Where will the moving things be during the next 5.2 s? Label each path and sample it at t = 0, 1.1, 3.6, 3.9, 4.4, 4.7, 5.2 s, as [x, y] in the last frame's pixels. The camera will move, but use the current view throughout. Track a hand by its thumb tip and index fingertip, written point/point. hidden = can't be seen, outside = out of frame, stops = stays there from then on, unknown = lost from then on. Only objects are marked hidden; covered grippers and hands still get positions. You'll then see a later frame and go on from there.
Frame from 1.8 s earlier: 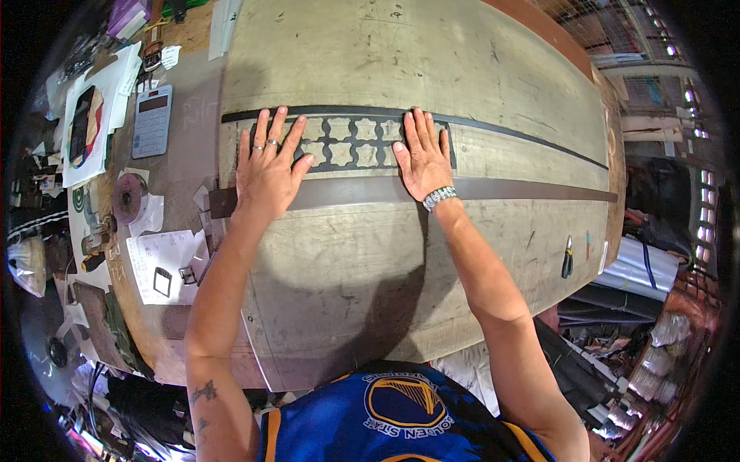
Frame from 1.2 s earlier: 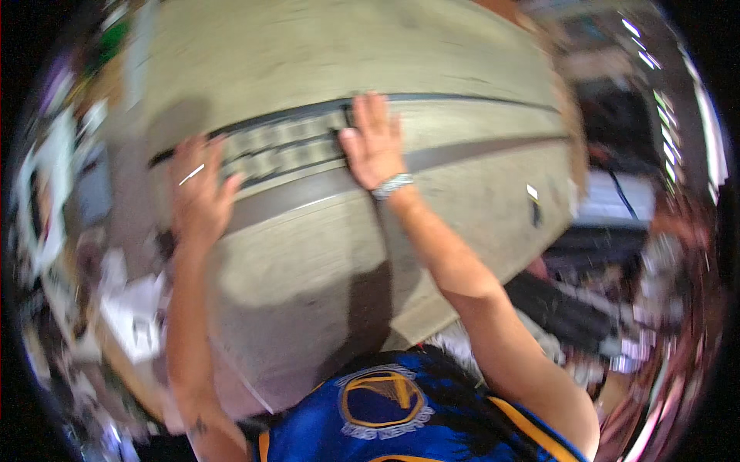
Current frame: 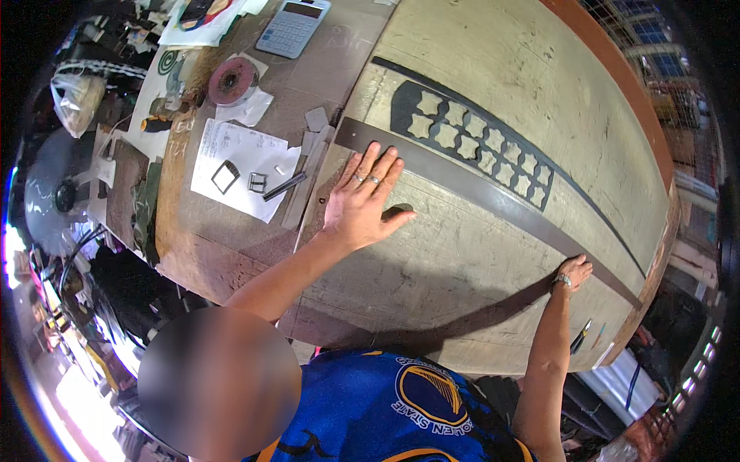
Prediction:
left hand: [408, 214]/[398, 162] [397, 205]/[394, 156] [434, 192]/[446, 146] [446, 175]/[461, 130] [432, 142]/[447, 111] [424, 133]/[430, 97] [430, 135]/[450, 109]
right hand: [580, 254]/[589, 261] [577, 251]/[587, 259] [566, 228]/[588, 225] [508, 189]/[528, 166] [509, 188]/[529, 166] unknown

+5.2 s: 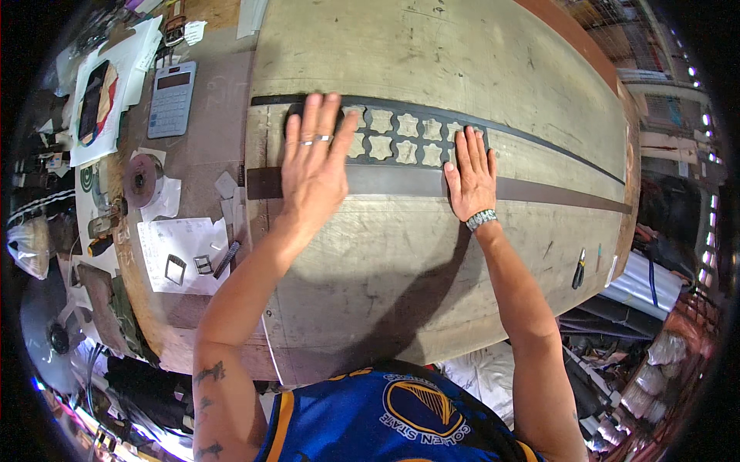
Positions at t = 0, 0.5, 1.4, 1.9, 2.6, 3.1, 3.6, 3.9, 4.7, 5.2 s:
pliers with black and yellow handles: [579, 269] [579, 269] [579, 269] [579, 269] [579, 269] [579, 269] [579, 269] [579, 269] [573, 257] [570, 251]
left hand: [339, 149]/[347, 115] [359, 192]/[361, 146] [359, 188]/[361, 145] [381, 170]/[376, 124] [349, 151]/[359, 114] [342, 143]/[351, 106] [338, 127]/[346, 91] [410, 183]/[419, 159] [527, 259]/[532, 252] [418, 333]/[418, 323]

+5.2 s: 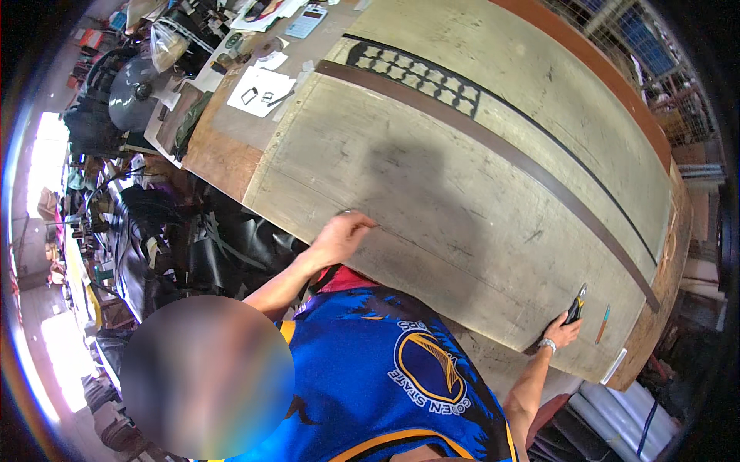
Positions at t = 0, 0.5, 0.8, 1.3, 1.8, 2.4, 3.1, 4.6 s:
pliers with black and yellow handles: [576, 306] [559, 323] [505, 268] [415, 202] [413, 202] [412, 200] hidden [386, 157]
small metal nail: hidden hidden [315, 72] [315, 82] [316, 93] [316, 94] [317, 94] [326, 77]
left hand: [368, 229]/[373, 223] [298, 116]/[299, 113] [310, 79]/[312, 77] [308, 84]/[310, 81] [314, 94]/[314, 90] [313, 95]/[315, 91] [316, 97]/[316, 87] [321, 79]/[323, 76]
right hand: [568, 312]/[584, 320] [571, 328]/[555, 334] [516, 286]/[501, 286] [400, 225]/[433, 218] [404, 215]/[437, 202] [403, 214]/[436, 203] unknown

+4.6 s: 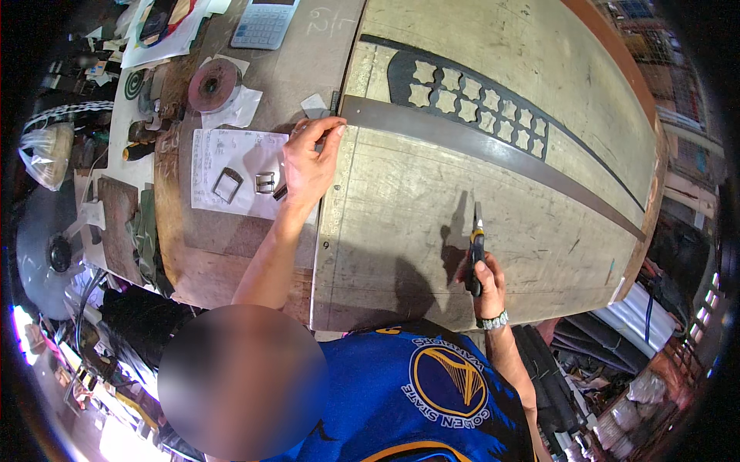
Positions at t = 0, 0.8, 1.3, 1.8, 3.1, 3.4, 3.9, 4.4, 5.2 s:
pliers with black and yellow handles: [476, 240] [407, 140] [410, 121] [402, 162] [475, 250] [473, 247] [470, 249] [472, 288] [527, 298]
small metal nail: [347, 124] [352, 127] [348, 130] [350, 128] hidden hidden hidden hidden [539, 262]
left hand: [341, 129]/[340, 122] [346, 130]/[347, 123] [348, 132]/[346, 121] [347, 134]/[349, 125] [430, 157]/[410, 115] [429, 103]/[424, 64] [423, 116]/[414, 76] [493, 226]/[506, 206] [535, 268]/[537, 258]
right hand: [479, 263]/[468, 255] [379, 208]/[424, 159] [364, 187]/[425, 127] [352, 191]/[401, 138] [451, 271]/[479, 254] [446, 266]/[474, 246] [450, 264]/[477, 247] [458, 303]/[473, 275] [514, 311]/[531, 289]

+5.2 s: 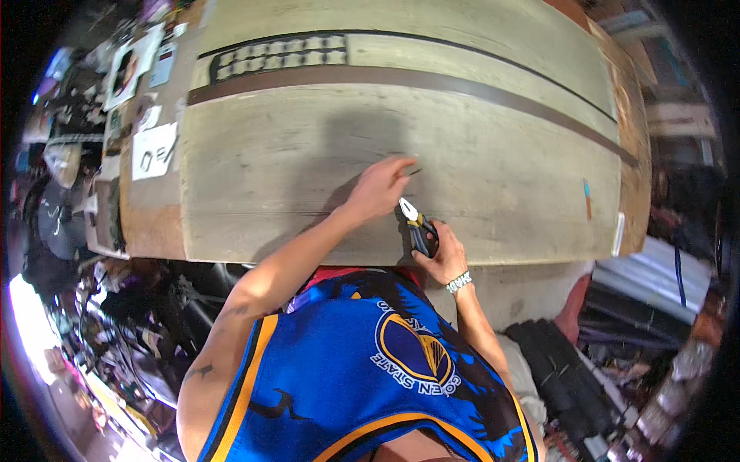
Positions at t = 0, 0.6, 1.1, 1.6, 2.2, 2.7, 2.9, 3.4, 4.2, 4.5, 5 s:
pliers with black and yellow handles: [417, 225] [314, 181] hidden hidden hidden hidden hidden hidden hidden hidden hidden
small metal nail: [413, 172] [198, 142] [196, 110] stops
left hand: [406, 179]/[409, 169] [199, 150]/[198, 149] [197, 114]/[195, 110] stops
right hand: [419, 252]/[434, 220] [269, 142]/[270, 104] [232, 138]/[239, 97] [230, 148]/[235, 100] [233, 136]/[237, 99] [241, 130]/[243, 93] [243, 129]/[244, 91] [235, 138]/[232, 94] [227, 144]/[230, 100] [230, 137]/[230, 99] [234, 133]/[235, 99]

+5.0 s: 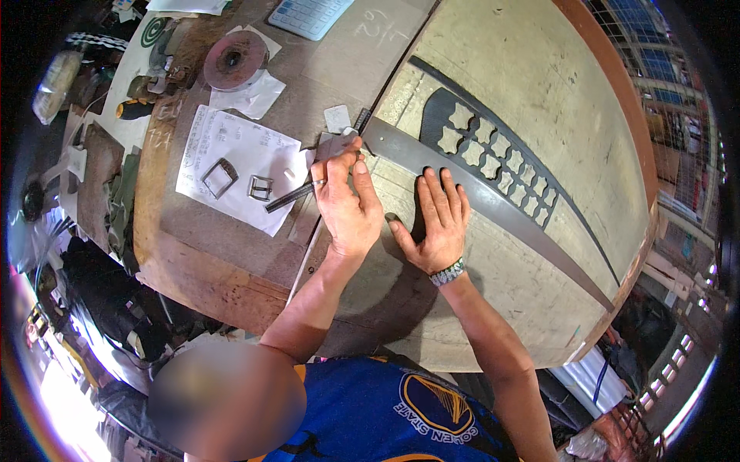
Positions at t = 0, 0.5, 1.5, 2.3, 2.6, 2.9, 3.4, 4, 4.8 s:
pliers with black and yellow handles: hidden hidden [473, 310] [405, 153] [401, 153] [460, 179] [445, 177] [453, 135] [383, 143]
small metal nail: [361, 154] [368, 144] [382, 126] [385, 129] [382, 131] [391, 130] [392, 131] [389, 131] hidden
left hand: [359, 166]/[358, 158] [346, 151]/[342, 148] [378, 123]/[381, 114] [379, 133]/[386, 124] [381, 135]/[386, 124] [381, 135]/[384, 125] [383, 136]/[388, 126] [380, 136]/[384, 125] [350, 123]/[362, 112]
right hand: [395, 222]/[421, 179] [402, 218]/[425, 180] [461, 323]/[486, 306] [386, 195]/[433, 152] [383, 197]/[436, 165] [385, 201]/[444, 170] [385, 209]/[456, 177] [391, 194]/[446, 168] [360, 180]/[409, 165]

